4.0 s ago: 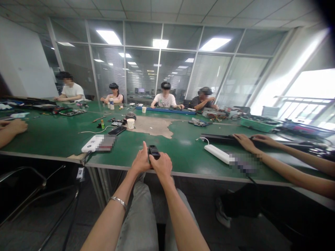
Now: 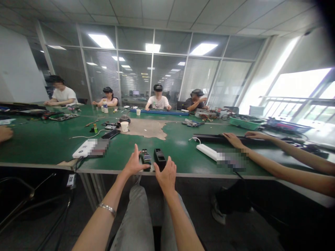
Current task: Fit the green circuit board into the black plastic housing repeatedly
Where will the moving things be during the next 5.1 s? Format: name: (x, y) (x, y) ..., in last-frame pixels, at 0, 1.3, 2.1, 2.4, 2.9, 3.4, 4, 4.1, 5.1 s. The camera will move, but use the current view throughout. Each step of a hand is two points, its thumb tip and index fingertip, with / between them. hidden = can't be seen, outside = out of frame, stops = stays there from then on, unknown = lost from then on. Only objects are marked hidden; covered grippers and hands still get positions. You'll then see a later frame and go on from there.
black plastic housing: (160, 158) (148, 151) (145, 156) (145, 156) (150, 148) (160, 158) (152, 149) (150, 149) (145, 154)
left hand: (149, 166)/(135, 145) (147, 165)/(136, 143) (142, 165)/(138, 145) (142, 164)/(138, 145) (147, 165)/(137, 144) (150, 166)/(138, 143) (149, 166)/(138, 144) (149, 166)/(138, 143) (143, 164)/(138, 144)
right hand: (157, 162)/(170, 156) (148, 154)/(151, 154) (143, 161)/(149, 159) (144, 161)/(148, 159) (149, 153)/(154, 151) (158, 162)/(164, 159) (152, 152)/(156, 153) (149, 152)/(152, 153) (143, 160)/(151, 159)

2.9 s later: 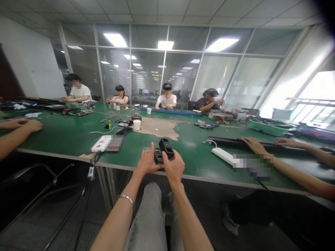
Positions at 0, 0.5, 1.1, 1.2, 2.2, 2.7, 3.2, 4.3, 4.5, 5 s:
black plastic housing: (166, 148) (176, 159) (169, 150) (166, 150) (161, 154) (165, 146) (176, 159) (161, 153) stops
right hand: (165, 154)/(170, 151) (173, 163)/(180, 161) (169, 153)/(172, 153) (165, 152)/(168, 153) (159, 160)/(166, 159) (165, 149)/(168, 151) (174, 163)/(180, 162) (160, 156)/(166, 157) (159, 161)/(165, 161) (160, 156)/(165, 158)

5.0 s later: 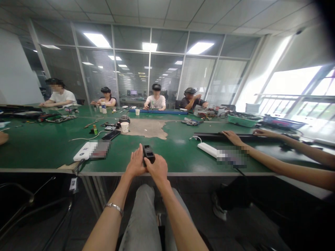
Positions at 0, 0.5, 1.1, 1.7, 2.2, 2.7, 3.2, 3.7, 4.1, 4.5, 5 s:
black plastic housing: (149, 153) (162, 157) (156, 150) (149, 154) (149, 152) (149, 155) (149, 156) (161, 155) (161, 158) (161, 157) (151, 152)
right hand: (148, 158)/(152, 159) (160, 161)/(165, 162) (156, 154)/(159, 155) (148, 159)/(154, 159) (149, 157)/(154, 158) (148, 160)/(154, 159) (148, 160)/(153, 161) (161, 157)/(164, 159) (158, 162)/(167, 157) (160, 160)/(163, 161) (151, 155)/(155, 154)

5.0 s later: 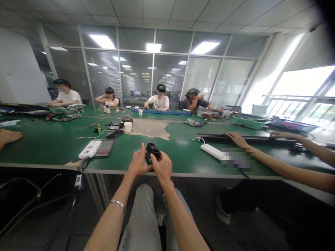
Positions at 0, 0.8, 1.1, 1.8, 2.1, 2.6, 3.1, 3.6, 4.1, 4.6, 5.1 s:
black plastic housing: (153, 151) (152, 156) (153, 149) (161, 159) (161, 158) (154, 151) (151, 155) (151, 155) (163, 155) (160, 158) (153, 151)
right hand: (154, 155)/(157, 154) (151, 161)/(156, 155) (154, 153)/(160, 148) (160, 165)/(173, 156) (159, 162)/(172, 154) (153, 154)/(166, 146) (150, 160)/(160, 150) (149, 159)/(161, 149) (162, 160)/(175, 154) (160, 164)/(172, 155) (153, 155)/(166, 146)

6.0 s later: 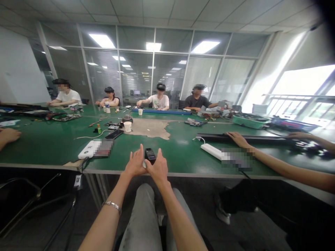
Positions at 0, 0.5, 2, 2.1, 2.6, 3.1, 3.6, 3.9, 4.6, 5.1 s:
black plastic housing: (150, 155) (149, 155) (154, 151) (153, 151) (151, 153) (151, 154) (165, 153) (165, 156) (151, 151) (149, 154)
left hand: (148, 166)/(142, 144) (147, 163)/(142, 143) (152, 165)/(142, 143) (152, 164)/(143, 143) (148, 163)/(143, 144) (148, 162)/(143, 144) (154, 166)/(144, 144) (153, 165)/(144, 144) (151, 164)/(141, 144) (147, 165)/(145, 152)
right hand: (148, 159)/(160, 148) (148, 159)/(159, 150) (153, 150)/(165, 143) (152, 151)/(165, 142) (150, 160)/(159, 149) (150, 159)/(162, 148) (165, 156)/(177, 148) (163, 162)/(176, 152) (151, 153)/(163, 143) (147, 160)/(158, 150)

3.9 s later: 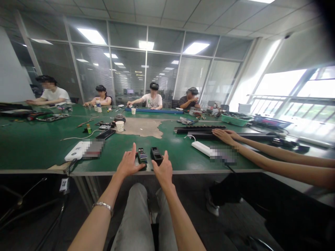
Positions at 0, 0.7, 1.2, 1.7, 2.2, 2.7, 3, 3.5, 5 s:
black plastic housing: (157, 155) (142, 151) (141, 154) (141, 155) (153, 150) (155, 153) (144, 150) (142, 155) (152, 149)
left hand: (145, 165)/(135, 144) (143, 164)/(132, 144) (139, 165)/(137, 152) (139, 164)/(137, 151) (145, 167)/(137, 151) (146, 167)/(139, 153) (144, 166)/(140, 153) (141, 165)/(134, 146) (146, 167)/(140, 154)
right hand: (155, 161)/(167, 151) (142, 153)/(155, 142) (139, 160)/(149, 150) (141, 160)/(145, 157) (152, 153)/(159, 149) (154, 155)/(163, 148) (144, 153)/(154, 144) (142, 160)/(152, 148) (152, 154)/(164, 145)

